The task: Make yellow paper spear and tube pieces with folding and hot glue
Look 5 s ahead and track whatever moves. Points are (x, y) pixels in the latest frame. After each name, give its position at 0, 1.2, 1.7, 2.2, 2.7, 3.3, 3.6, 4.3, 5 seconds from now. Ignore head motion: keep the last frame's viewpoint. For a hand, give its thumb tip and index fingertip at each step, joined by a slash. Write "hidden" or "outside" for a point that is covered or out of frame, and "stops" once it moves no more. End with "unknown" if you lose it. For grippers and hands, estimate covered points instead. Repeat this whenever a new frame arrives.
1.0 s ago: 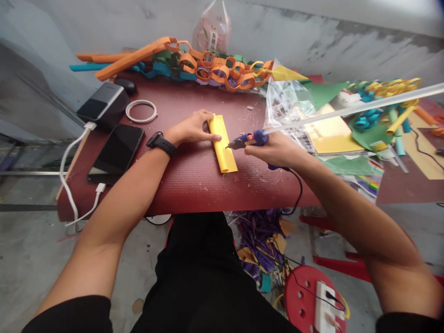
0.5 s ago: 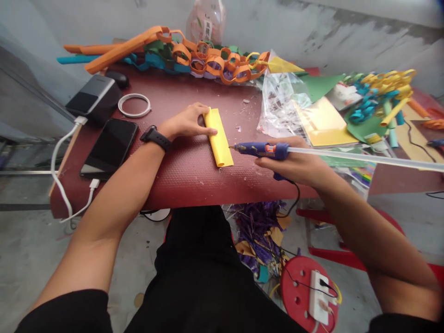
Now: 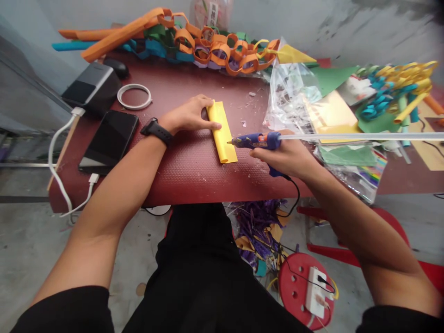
blue hot glue gun: (265, 142) (265, 122) (259, 122) (272, 157) (280, 119) (252, 102) (248, 94) (262, 79) (261, 87)
right hand: (250, 152)/(261, 156) (250, 136)/(259, 140) (244, 135)/(253, 137) (253, 170)/(270, 174) (262, 134)/(274, 138) (242, 121)/(246, 120) (236, 114)/(242, 111) (246, 96)/(256, 95) (246, 103)/(259, 99)

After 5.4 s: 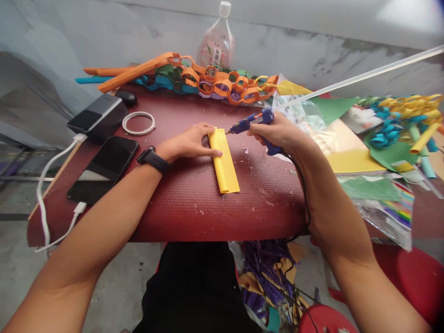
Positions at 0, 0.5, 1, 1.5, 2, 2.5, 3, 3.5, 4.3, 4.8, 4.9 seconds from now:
blue hot glue gun: (258, 119) (253, 127) (261, 127) (264, 125) (264, 127) (261, 136) (281, 144) (273, 173) (291, 172) (274, 181) (277, 188)
right hand: (244, 134)/(256, 130) (241, 144)/(252, 137) (249, 142)/(257, 143) (242, 138)/(262, 145) (251, 143)/(263, 146) (248, 152)/(256, 153) (264, 162)/(270, 164) (253, 189)/(245, 184) (267, 186)/(269, 185) (254, 195)/(250, 194) (256, 202)/(252, 201)

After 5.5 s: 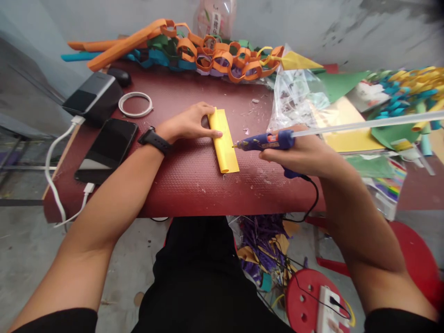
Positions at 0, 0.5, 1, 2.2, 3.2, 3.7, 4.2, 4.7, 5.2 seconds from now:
blue hot glue gun: (275, 141) (272, 162) (273, 148) (298, 137) stops
left hand: (219, 137)/(216, 124) (220, 138)/(215, 125) (220, 137)/(215, 125) (220, 137)/(214, 126) (219, 138)/(223, 110) (222, 127)/(226, 128) (223, 131)/(229, 133) (227, 132)/(234, 137) (224, 132)/(234, 136)
right hand: (259, 155)/(276, 156) (253, 175)/(256, 178) (258, 160)/(278, 163) (291, 150)/(292, 141) (224, 152)/(217, 159) (229, 149)/(230, 158) (231, 146)/(234, 155) (235, 146)/(239, 156) (236, 142)/(234, 150)

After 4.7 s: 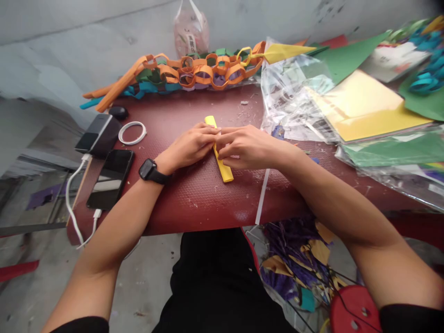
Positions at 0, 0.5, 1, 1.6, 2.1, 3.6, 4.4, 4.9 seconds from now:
rolled yellow paper tube: (219, 152) (219, 150) (218, 150) (218, 126) (216, 128) (223, 127) (219, 111) (218, 128)
left hand: (215, 143)/(225, 145) (213, 143)/(225, 145) (208, 144)/(223, 138) (206, 131)/(207, 131) (201, 133)/(207, 129) (208, 136)/(209, 134) (198, 129)/(200, 116) (222, 137)/(220, 124)
right hand: (222, 156)/(229, 165) (222, 152)/(224, 160) (219, 149)/(224, 150) (226, 129)/(228, 129) (226, 126)/(220, 124) (232, 126)/(231, 124) (247, 95)/(245, 103) (221, 125)/(218, 121)

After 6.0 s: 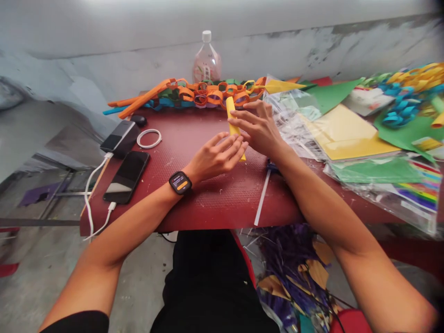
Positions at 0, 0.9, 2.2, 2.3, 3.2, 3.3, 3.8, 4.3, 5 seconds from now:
rolled yellow paper tube: (235, 129) hidden (221, 130) (221, 129) (220, 129) (220, 129) (219, 127) (219, 128) (214, 126)
right hand: (236, 131)/(223, 121) (144, 157)/(142, 162) (126, 185)/(108, 137) (125, 191)/(109, 141) (128, 189)/(118, 142) (128, 189)/(117, 142) (136, 164)/(124, 121) (130, 189)/(116, 138) (137, 148)/(130, 134)

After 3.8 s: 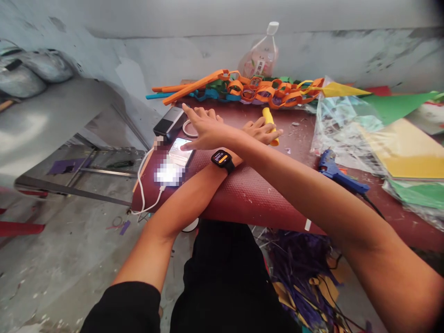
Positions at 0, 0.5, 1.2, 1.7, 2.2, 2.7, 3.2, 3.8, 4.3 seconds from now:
left hand: (268, 138)/(281, 132) (265, 137)/(280, 133) (267, 134)/(276, 128) (260, 133)/(275, 127) (260, 132)/(274, 123) (260, 132)/(271, 120) (262, 133)/(272, 123) stops
right hand: (184, 151)/(179, 106) (174, 174)/(166, 122) (191, 135)/(184, 119) (184, 166)/(176, 175) (181, 134)/(176, 123) (187, 139)/(183, 133) (189, 140)/(183, 133) (187, 151)/(178, 131) (184, 157)/(174, 131)

